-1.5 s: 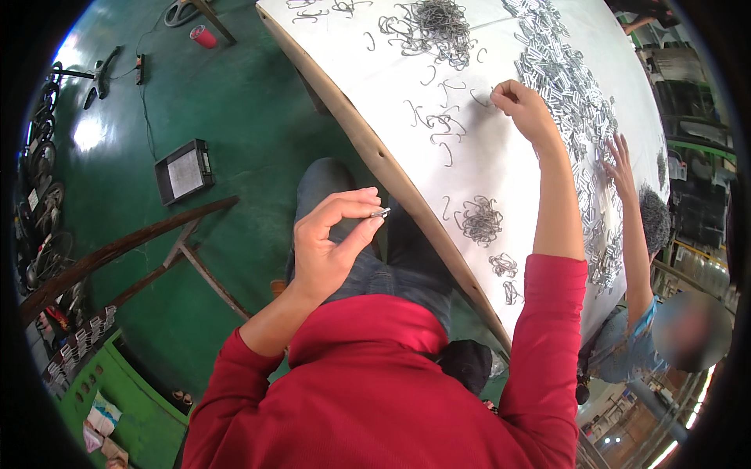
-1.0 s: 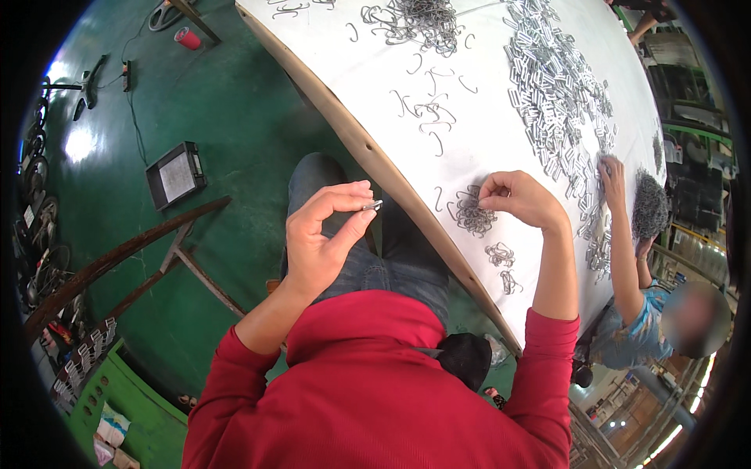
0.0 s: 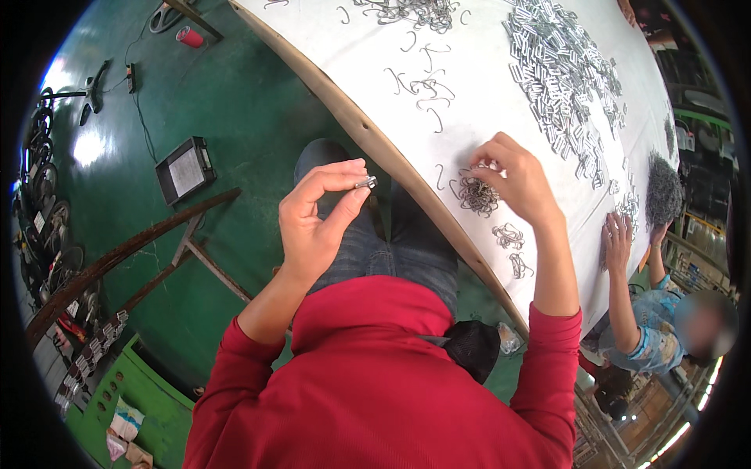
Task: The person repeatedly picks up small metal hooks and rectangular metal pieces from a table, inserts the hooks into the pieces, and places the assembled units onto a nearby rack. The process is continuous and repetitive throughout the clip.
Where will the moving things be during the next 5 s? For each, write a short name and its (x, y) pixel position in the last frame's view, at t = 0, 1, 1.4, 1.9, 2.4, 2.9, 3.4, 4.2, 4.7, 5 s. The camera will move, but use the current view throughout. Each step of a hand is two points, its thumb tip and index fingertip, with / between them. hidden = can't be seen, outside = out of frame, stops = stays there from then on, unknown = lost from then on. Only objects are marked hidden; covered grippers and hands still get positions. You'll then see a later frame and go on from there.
long chain of metal buckles and hooks: (367, 183) (366, 186) (366, 181) (367, 181) (363, 184) (360, 181) (362, 173) (382, 186) (368, 191) (383, 198)
small wire hook: hidden hidden (404, 43) (404, 43) (404, 43) (408, 46) (410, 48) (389, 169) (390, 171) hidden
left hand: (361, 191)/(360, 183) (356, 197)/(356, 190) (361, 192)/(357, 183) (362, 190)/(358, 183) (358, 194)/(354, 185) (355, 191)/(351, 182) (356, 180)/(354, 172) (373, 191)/(375, 182) (347, 167)/(352, 150) (441, 79)/(449, 72)
right hand: (478, 171)/(481, 163) (458, 55)/(438, 39) (460, 52)/(431, 36) (459, 66)/(432, 54) (458, 53)/(439, 48) (426, 55)/(422, 46) (419, 60)/(422, 57) (393, 174)/(395, 177) (390, 181)/(393, 176) (389, 212)/(390, 204)

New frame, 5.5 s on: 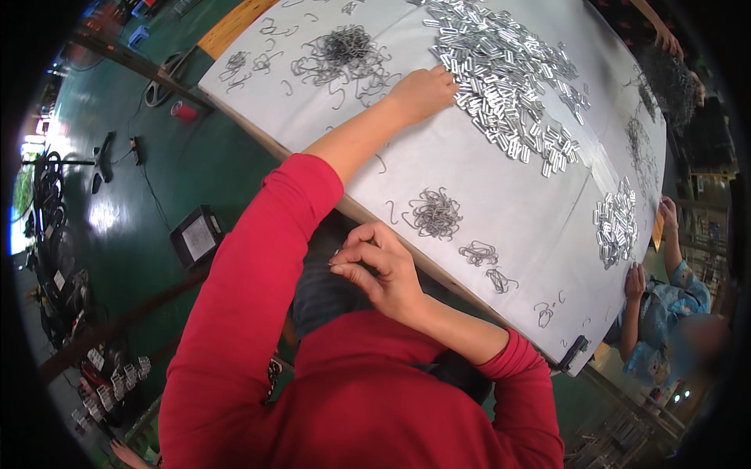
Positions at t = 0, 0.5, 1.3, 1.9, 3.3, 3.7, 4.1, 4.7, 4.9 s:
long chain of metal buckles and hooks: (338, 251) (336, 248) (328, 237) (313, 237) (342, 254) (349, 249) (342, 242) (309, 230) (303, 227)
rectangular metal buckle: (454, 84) (381, 117) (323, 236) (314, 241) hidden hidden hidden hidden hidden
small wire hook: hidden hidden hidden (400, 79) (339, 265) (339, 271) (335, 251) (311, 235) (306, 231)
rectangular metal buckle: hidden hidden hidden hidden hidden (452, 73) (356, 160) (302, 221) (299, 219)
left hand: (448, 103)/(451, 91) (385, 122)/(385, 115) (318, 246)/(313, 236) (311, 250)/(308, 241) (367, 134)/(376, 120) (453, 91)/(448, 82) (356, 167)/(357, 159) (294, 228)/(298, 217) (290, 227)/(294, 218)
right hand: (338, 271)/(337, 264) (337, 265)/(338, 258) (333, 251)/(336, 240) (402, 77)/(406, 73) (347, 271)/(351, 266) (350, 276)/(351, 271) (346, 258)/(351, 250) (318, 243)/(321, 235) (315, 239)/(318, 232)

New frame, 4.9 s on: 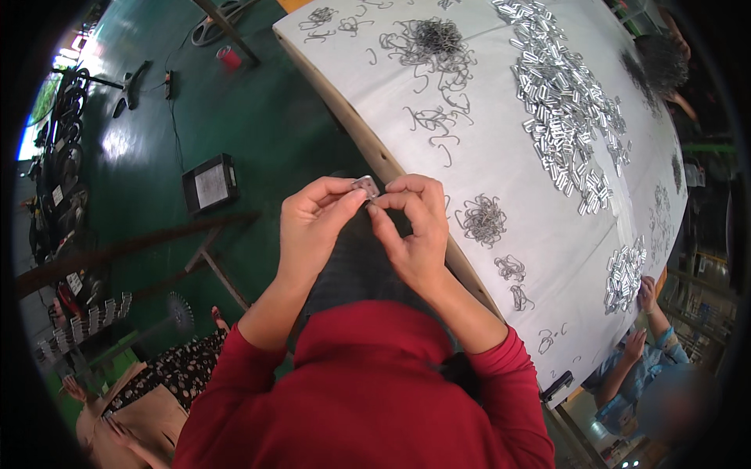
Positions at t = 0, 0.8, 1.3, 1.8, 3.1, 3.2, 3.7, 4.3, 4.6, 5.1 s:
long chain of metal buckles and hooks: (367, 197) (375, 202) (389, 208) (402, 219) (405, 223) (404, 222) (400, 215) (373, 199) (358, 182) (355, 172)
rectangular metal buckle: (365, 188) (375, 204) (389, 208) (402, 217) hidden hidden hidden hidden hidden hidden
small wire hook: hidden (461, 78) (440, 161) (411, 203) hidden hidden hidden hidden hidden hidden
rectangular metal buckle: hidden hidden hidden hidden (463, 155) (455, 155) (400, 203) (370, 198) (355, 185) (352, 172)
left hand: (354, 194)/(359, 186) (371, 212)/(368, 201) (380, 216)/(380, 206) (392, 228)/(395, 214) (457, 157)/(461, 149) (451, 159)/(454, 150) (393, 210)/(395, 200) (361, 206)/(361, 194) (346, 196)/(346, 181) (346, 178)/(344, 168)
right hand: (374, 213)/(382, 206) (465, 75)/(470, 73) (442, 153)/(440, 158) (412, 212)/(412, 213) (409, 238)/(413, 233) (408, 238)/(413, 233) (402, 227)/(407, 221) (481, 144)/(491, 118) (473, 138)/(475, 128) (499, 126)/(497, 121)

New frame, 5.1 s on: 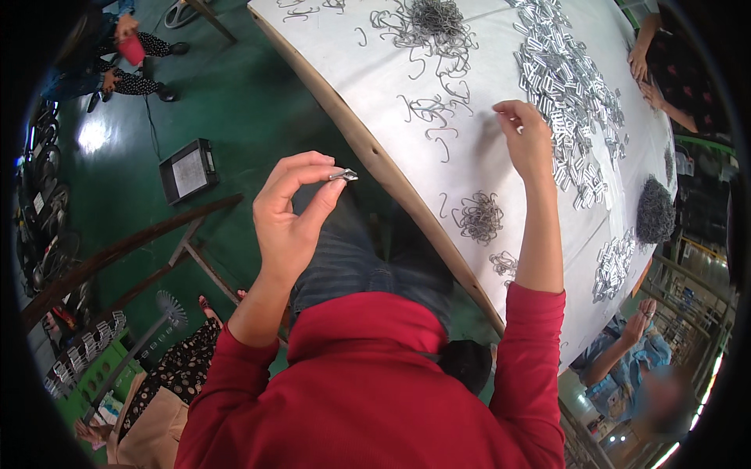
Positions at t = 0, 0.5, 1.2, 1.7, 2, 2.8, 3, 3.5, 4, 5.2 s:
long chain of metal buckles and hooks: (346, 176) (356, 183) (370, 157) (358, 145) (262, 188) (75, 340) (67, 367) (79, 377) (56, 352) (94, 306)
small wire hook: (465, 106) (466, 113) (361, 171) (332, 150) hidden hidden hidden hidden hidden hidden
left hand: (336, 183)/(334, 172) (346, 192)/(346, 182) (346, 182)/(344, 172) (322, 193)/(303, 177) unknown
right hand: (501, 116)/(498, 110) (473, 119)/(475, 116) (364, 180)/(370, 180) (325, 192)/(334, 167) unknown

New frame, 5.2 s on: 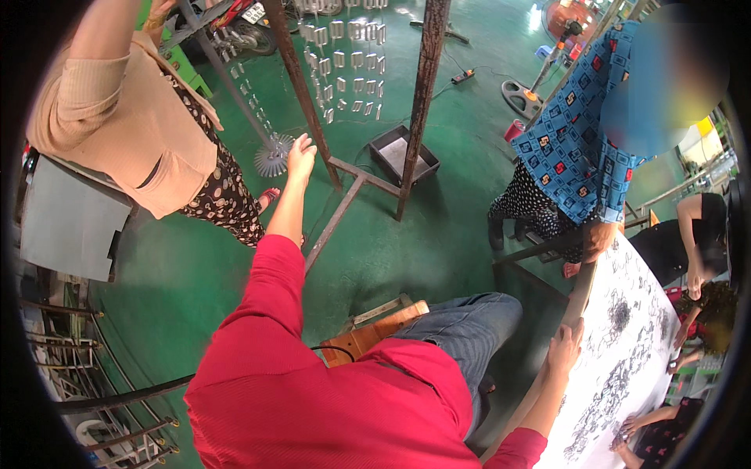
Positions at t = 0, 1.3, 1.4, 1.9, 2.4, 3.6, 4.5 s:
short chain of metal buckles and hooks: (329, 115) (325, 106) (316, 110) (416, 238) (551, 391) (600, 385) (596, 303)
rectangular metal buckle: hidden hidden hidden hidden hidden (613, 384) (609, 306)
left hand: (315, 146)/(305, 132) (319, 101)/(317, 103) (311, 104)/(310, 106) (420, 233)/(423, 235) (565, 389)/(560, 392) (615, 382)/(613, 379) (606, 303)/(609, 300)
right hand: (553, 343)/(563, 329) (552, 346)/(562, 331) (552, 345)/(562, 331) (552, 339)/(565, 324) (574, 396)/(573, 392) (603, 391)/(604, 393) (600, 349)/(606, 346)

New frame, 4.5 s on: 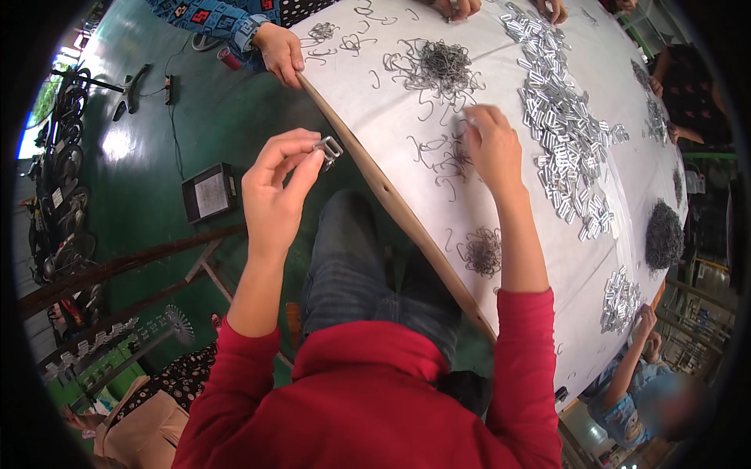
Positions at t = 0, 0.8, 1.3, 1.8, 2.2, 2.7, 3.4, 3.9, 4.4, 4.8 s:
short chain of metal buckles and hooks: (330, 152) (353, 181) (358, 181) (352, 186) (357, 191) (379, 205) (463, 199) (526, 214) (558, 225) (570, 236)
tangled clump of wire hooks: (444, 63) (495, 88) (513, 96) (514, 113) (450, 94) stops
rectangular metal buckle: (330, 147) (353, 178) (358, 179) (352, 182) (357, 189) (380, 203) (464, 197) (524, 213) (556, 224) (576, 236)
small wire hook: hidden hidden hidden hidden hidden hidden (511, 184) (537, 209) (564, 226) (585, 241)
left hand: (316, 157)/(316, 145) (340, 186)/(343, 174) (347, 186)/(348, 177) (342, 188)/(343, 179) (345, 197)/(345, 186) (363, 210)/(364, 199) (452, 202)/(456, 190) (513, 220)/(517, 212) (546, 227)/(553, 219) (562, 216)/(572, 202)
right hand: (462, 126)/(468, 109) (505, 96)/(508, 83) (532, 94)/(530, 83) (528, 108)/(524, 95) (480, 79)/(478, 63) (529, 170)/(519, 156) (516, 171)/(512, 174) (543, 214)/(540, 214) (571, 229)/(567, 229) (592, 241)/(592, 238)

